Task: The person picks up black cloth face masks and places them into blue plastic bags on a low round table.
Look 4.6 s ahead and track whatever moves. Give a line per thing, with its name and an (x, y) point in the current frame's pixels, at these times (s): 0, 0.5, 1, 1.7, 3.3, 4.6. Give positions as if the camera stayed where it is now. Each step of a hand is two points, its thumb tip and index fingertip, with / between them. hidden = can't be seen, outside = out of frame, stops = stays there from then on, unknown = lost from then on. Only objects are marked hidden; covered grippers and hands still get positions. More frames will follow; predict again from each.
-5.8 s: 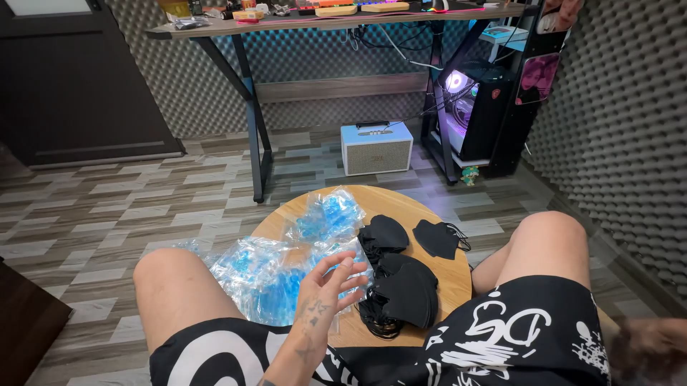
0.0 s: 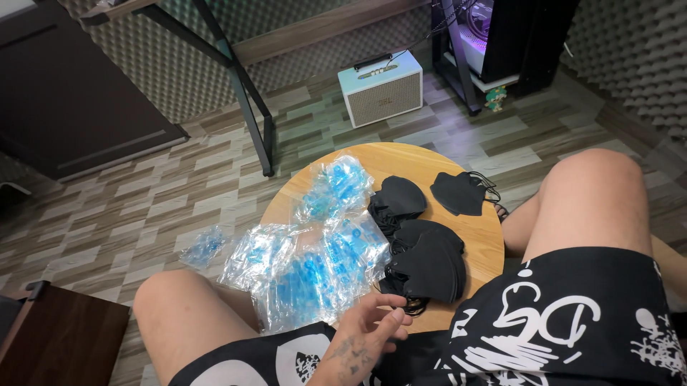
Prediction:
stack of black cloth masks: hidden hidden (565, 133) (426, 264) stops
left hand: (399, 305)/(407, 303) (395, 305)/(403, 303) (376, 273)/(387, 275) (373, 269)/(382, 272) (362, 276)/(371, 281) (367, 202)/(373, 188)

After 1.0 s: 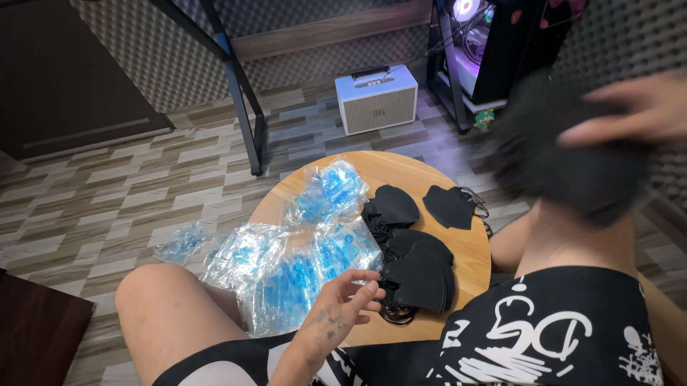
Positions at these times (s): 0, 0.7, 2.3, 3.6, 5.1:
stack of black cloth masks: (569, 150) (415, 271) stops
bunch of blue plastic bags: hidden hidden hidden (442, 116) (246, 294)
left hand: (374, 275)/(382, 278) (370, 272)/(376, 276) (358, 279)/(365, 284) (378, 202)/(379, 190) (276, 274)/(231, 253)
right hand: (530, 155)/(517, 142) (412, 260)/(424, 231) (564, 164)/(550, 165) (469, 122)/(478, 111) (439, 223)/(441, 211)

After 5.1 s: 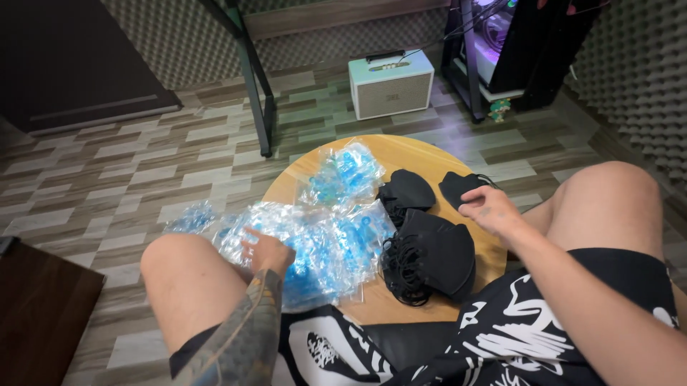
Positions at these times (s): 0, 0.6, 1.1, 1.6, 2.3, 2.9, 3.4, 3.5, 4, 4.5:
black cloth face mask: (442, 252) (441, 250) (439, 247) (445, 212) (395, 214) (360, 202) (358, 211) (360, 213) (366, 212) hidden
black cloth face mask: hidden hidden hidden hidden (451, 273) (442, 251) (444, 235) (444, 236) (473, 211) (410, 231)
left hand: (293, 256)/(248, 233) (402, 231)/(400, 223) (403, 224)/(399, 217) (418, 212)/(384, 195) (403, 206)/(391, 203) (364, 191)/(360, 193) (365, 201)/(361, 202) (368, 202)/(363, 204) (363, 204)/(359, 203) (403, 204)/(402, 196)
right hand: (462, 212)/(463, 200) (445, 250)/(470, 223) (459, 235)/(468, 213) (447, 194)/(446, 179) (429, 176)/(424, 172) (445, 250)/(470, 228) (459, 216)/(463, 210) (459, 212)/(462, 206) (462, 164)/(457, 151) (388, 178)/(383, 165)

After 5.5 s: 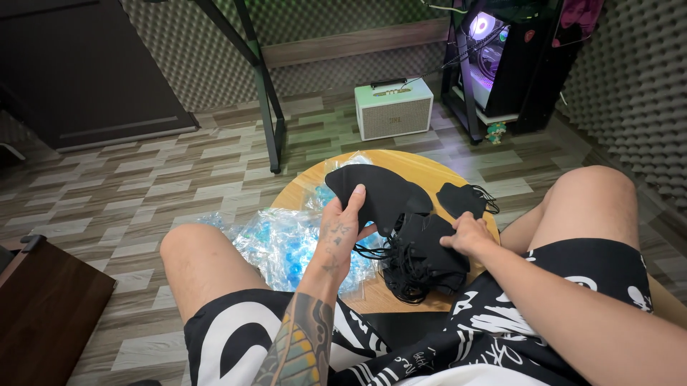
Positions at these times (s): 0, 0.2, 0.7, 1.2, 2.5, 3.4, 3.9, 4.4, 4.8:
black cloth face mask: (436, 247) (435, 247) (435, 247) (453, 212) (390, 191) (372, 197) (367, 196) hidden hidden
black cloth face mask: hidden hidden hidden hidden (439, 251) (437, 245) (460, 177) (398, 187) (395, 187)
left hand: (366, 183)/(371, 189) (363, 184)/(370, 191) (371, 185)/(376, 190) (362, 187)/(366, 193) (386, 179)/(389, 186) (371, 185)/(374, 190) (363, 188)/(367, 194) (366, 153)/(375, 174) (393, 161)/(382, 169)
right hand: (441, 242)/(454, 228) (442, 247)/(461, 229) (445, 240)/(450, 235) (461, 186)/(459, 179) (411, 162)/(396, 157) (456, 231)/(463, 220) (469, 151)/(469, 143) (408, 163)/(408, 151) (405, 162)/(393, 156)

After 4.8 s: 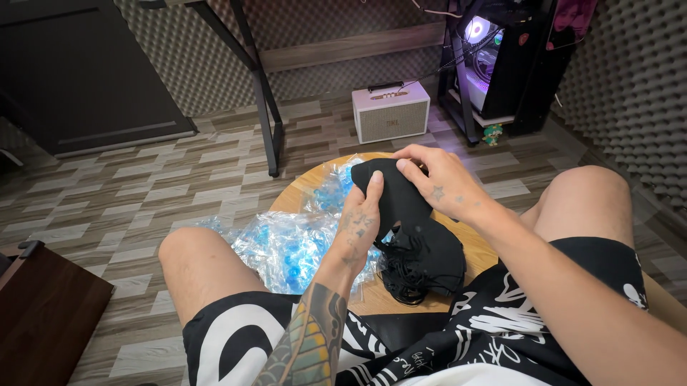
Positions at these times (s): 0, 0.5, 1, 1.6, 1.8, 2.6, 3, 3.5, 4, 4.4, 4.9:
black cloth face mask: hidden (436, 255) (436, 255) (437, 250) (437, 243) (390, 196) (382, 190) (385, 190) (376, 188) (376, 189) (372, 193)
left hand: (389, 163)/(379, 171) (385, 186)/(381, 194) (392, 184)/(389, 190) (384, 187)/(383, 194) (379, 185)/(380, 192) (359, 154)/(367, 184) (382, 169)/(376, 171) (391, 180)/(388, 183) (373, 179)/(374, 185) (372, 182)/(374, 188) (368, 184)/(370, 192)
right hand: (402, 164)/(390, 158) (415, 161)/(409, 157) (436, 254)/(459, 230) (450, 243)/(459, 230) (449, 223)/(456, 219) (398, 166)/(397, 159) (391, 158)/(377, 158) (398, 156)/(376, 150) (436, 238)/(452, 220) (437, 253)/(462, 226) (448, 231)/(453, 225)

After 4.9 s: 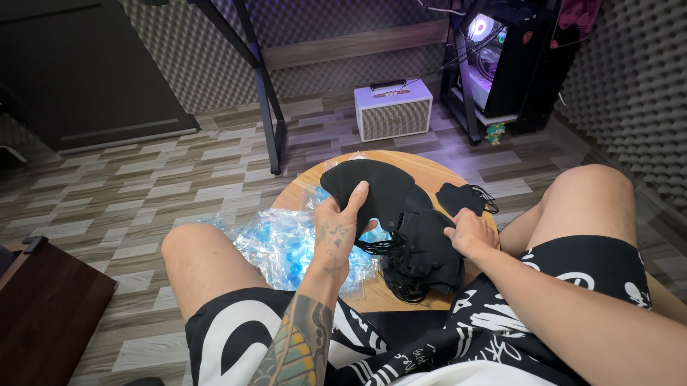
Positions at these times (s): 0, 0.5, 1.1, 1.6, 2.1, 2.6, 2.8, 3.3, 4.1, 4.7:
black cloth face mask: (434, 242) (442, 129) (383, 194) (377, 191) (376, 195) (383, 189) (377, 188) (364, 190) hidden hidden
black cloth face mask: hidden hidden hidden hidden (435, 252) (434, 254) (434, 252) (439, 208) (382, 183) (380, 186)
left hand: (369, 179)/(371, 187) (369, 183)/(373, 193) (343, 167)/(379, 189) (362, 179)/(364, 187) (359, 187)/(364, 191) (368, 177)/(378, 190) (359, 180)/(370, 191) (348, 180)/(359, 190) (355, 163)/(346, 177) (372, 166)/(360, 163)
right hand: (448, 229)/(454, 222) (459, 125)/(460, 120) (384, 171)/(384, 161) (387, 166)/(364, 154) (431, 195)/(435, 194) (444, 247)/(451, 239) (447, 240)/(450, 236) (455, 193)/(459, 189) (392, 156)/(389, 145) (372, 164)/(375, 154)

